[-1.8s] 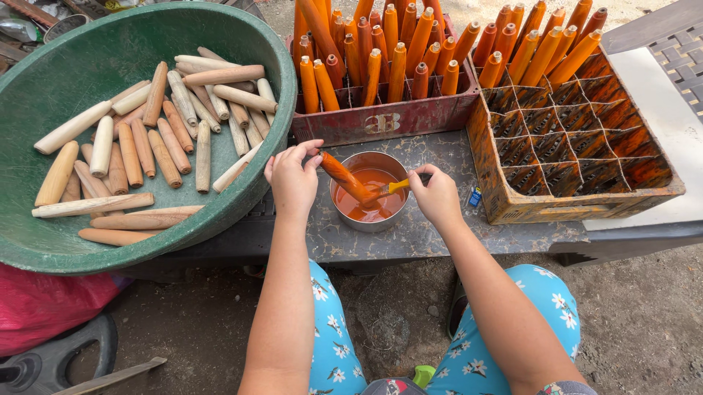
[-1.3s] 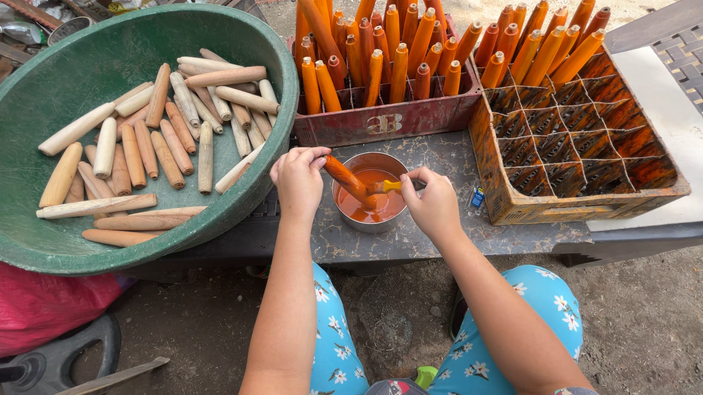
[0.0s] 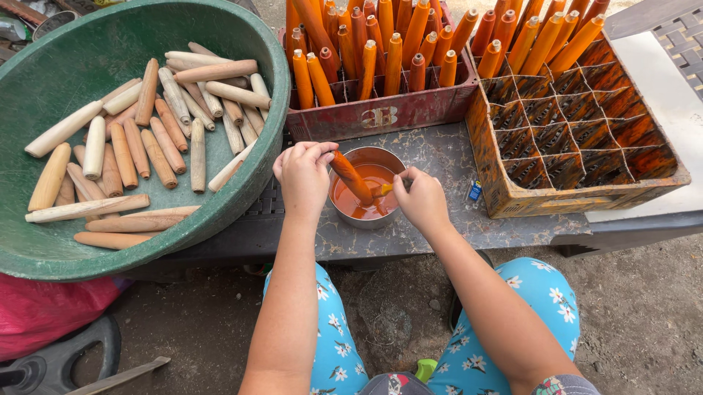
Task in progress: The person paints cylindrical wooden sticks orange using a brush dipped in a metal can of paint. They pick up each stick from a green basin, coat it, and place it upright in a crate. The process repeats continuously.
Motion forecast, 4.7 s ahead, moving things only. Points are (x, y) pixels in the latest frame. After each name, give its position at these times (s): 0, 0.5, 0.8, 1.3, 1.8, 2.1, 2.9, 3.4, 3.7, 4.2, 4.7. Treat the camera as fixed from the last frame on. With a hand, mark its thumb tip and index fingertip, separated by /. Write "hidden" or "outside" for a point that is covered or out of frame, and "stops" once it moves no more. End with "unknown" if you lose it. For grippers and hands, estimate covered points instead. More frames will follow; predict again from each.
yellow-handled paintbrush: (388, 188) (398, 185) (401, 175) (403, 172) (397, 176) (401, 161) (392, 178) (406, 157) (404, 169) (410, 163) (403, 176)
orange-painted wooden stick: (350, 177) (349, 178) (348, 178) (347, 182) (364, 165) (347, 169) (348, 171) (360, 169) (365, 173) (377, 147) (350, 146)
left hand: (332, 154)/(335, 149) (330, 156)/(331, 150) (326, 154)/(328, 150) (329, 155)/(330, 146) (345, 148)/(339, 151) (321, 155)/(314, 152) (320, 156)/(315, 142) (339, 152)/(328, 140) (342, 152)/(330, 142) (349, 111)/(329, 95) (334, 102)/(311, 94)
right hand: (395, 176)/(401, 181) (409, 172)/(413, 177) (419, 163)/(419, 166) (413, 167)/(418, 170) (400, 181)/(404, 175) (422, 157)/(420, 156) (403, 172)/(406, 173) (441, 152)/(431, 154) (427, 159)/(423, 162) (423, 165)/(420, 159) (425, 176)/(419, 169)

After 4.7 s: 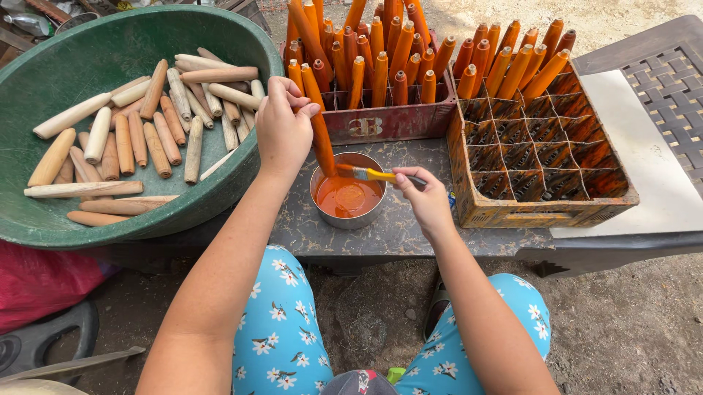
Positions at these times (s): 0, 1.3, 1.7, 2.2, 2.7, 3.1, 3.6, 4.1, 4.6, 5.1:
yellow-handled paintbrush: (378, 176) (373, 187) (367, 191) (384, 181) (403, 171) (377, 173) (359, 184) (366, 175) (370, 173) (377, 172)
orange-painted wooden stick: (321, 138) (341, 124) (499, 54) (636, 41) (574, 72) stops
long pale wooden stick: (83, 190) (83, 190) (83, 190) (83, 190) (83, 190) (83, 190) (83, 190) (83, 190) (90, 203) (88, 158)
left hand: (315, 105)/(294, 95) (332, 99)/(315, 87) (488, 7)/outside outside/(635, 1) (577, 52)/(572, 52) (402, 34)/(409, 26) (163, 155)/(162, 153) (153, 185)/(151, 181) (60, 211)/(62, 202) (76, 181)/(70, 171)
right hand: (396, 177)/(392, 171) (385, 185)/(385, 184) (373, 196)/(375, 190) (385, 192)/(390, 185) (391, 189)/(391, 181) (381, 181)/(385, 175) (368, 187)/(370, 180) (375, 180)/(378, 172) (380, 181)/(383, 172) (384, 181)/(386, 172)

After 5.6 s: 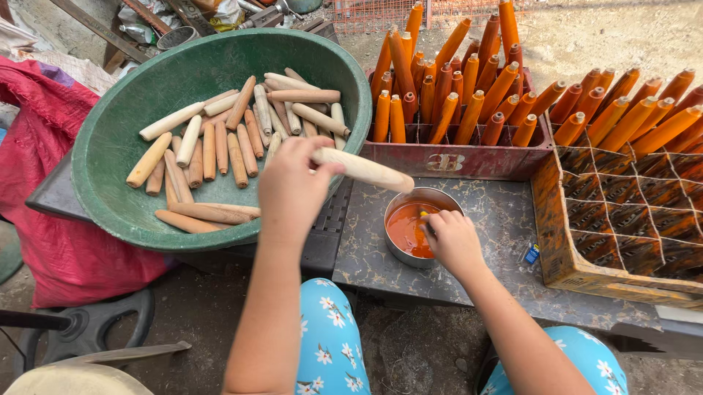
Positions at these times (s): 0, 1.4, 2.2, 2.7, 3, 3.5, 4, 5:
yellow-handled paintbrush: (424, 216) (459, 213) (448, 221) (458, 219) (457, 208) (467, 212) (455, 212) (453, 204)
long pale wooden stick: (362, 170) (407, 211) (408, 211) (408, 211) (408, 211) (409, 211) (407, 211) (400, 208)
left hand: (343, 171)/(329, 147) (392, 194)/(388, 190) (390, 193)/(386, 189) (388, 192)/(385, 189) (391, 193)/(386, 189) (390, 192)/(387, 189) (391, 193)/(387, 189) (384, 186)/(383, 182)
right hand: (422, 228)/(425, 220) (494, 204)/(484, 207) (455, 220)/(461, 220) (472, 211)/(475, 214) (487, 205)/(477, 206) (481, 207)/(484, 210) (469, 208)/(471, 208) (463, 208)/(466, 204)

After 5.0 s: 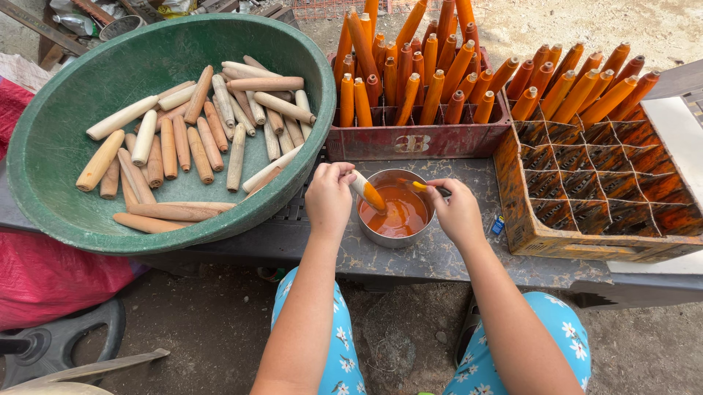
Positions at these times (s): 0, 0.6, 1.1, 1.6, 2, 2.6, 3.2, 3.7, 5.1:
yellow-handled paintbrush: (421, 187) (401, 226) (440, 191) (427, 186) (431, 193) (435, 180) (427, 199) (430, 191) (424, 189)
long pale wooden stick: (368, 192) (358, 183) (378, 192) (381, 193) (382, 194) (384, 195) (381, 191) (379, 192) (373, 196)
left hand: (352, 172)/(351, 168) (337, 167)/(337, 160) (361, 173)/(359, 168) (369, 178)/(366, 173) (369, 175)/(368, 170) (371, 177)/(370, 171) (367, 176)/(363, 172) (365, 174)/(359, 174) (354, 173)/(355, 170)
right hand: (431, 189)/(433, 185) (403, 236)/(401, 227) (474, 181)/(466, 185) (457, 181)/(447, 180) (460, 181)/(450, 184) (471, 176)/(459, 178) (443, 189)/(440, 193) (451, 184)/(444, 186) (453, 184)/(442, 185)

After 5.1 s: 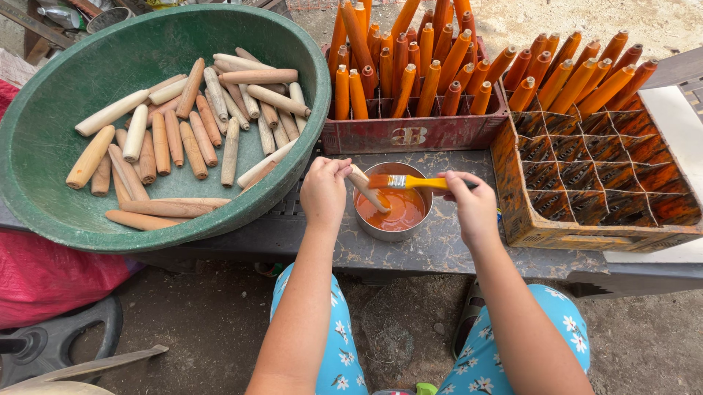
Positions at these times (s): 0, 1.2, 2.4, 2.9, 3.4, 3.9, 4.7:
yellow-handled paintbrush: (420, 182) (416, 185) (432, 171) (423, 177) (422, 190) (424, 176) (397, 191)
right hand: (449, 177)/(438, 179) (443, 178)/(434, 180) (468, 168)/(454, 169) (461, 170)/(448, 173) (443, 182)/(436, 186) (459, 175)/(448, 175) (404, 195)/(402, 187)

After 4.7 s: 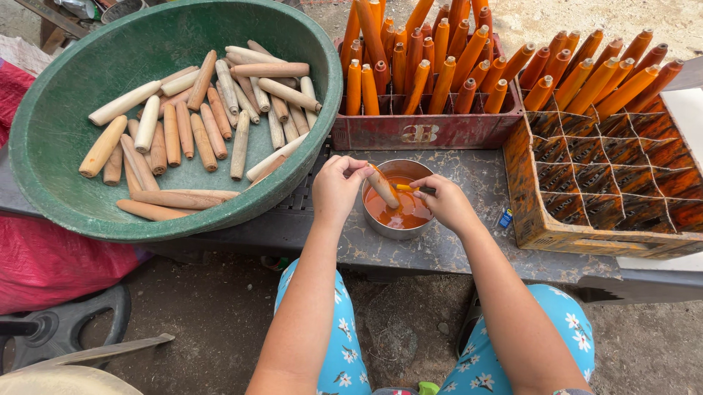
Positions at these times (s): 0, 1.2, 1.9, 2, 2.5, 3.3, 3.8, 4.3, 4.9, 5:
yellow-handled paintbrush: (408, 189) (433, 176) (420, 186) (413, 186) (415, 212) (434, 182) (426, 187) (435, 176) (441, 194) (442, 193)
long pale wooden stick: (382, 188) (384, 187) (371, 185) (370, 180) (378, 180) (388, 185) stops
right hand: (415, 193)/(413, 185) (466, 174)/(455, 175) (427, 195)/(427, 186) (420, 198)/(420, 187) (432, 216)/(429, 207) (467, 176)/(459, 177) (445, 183)/(441, 183) (467, 175)/(457, 175) (455, 186)/(459, 189) (454, 186)/(458, 189)

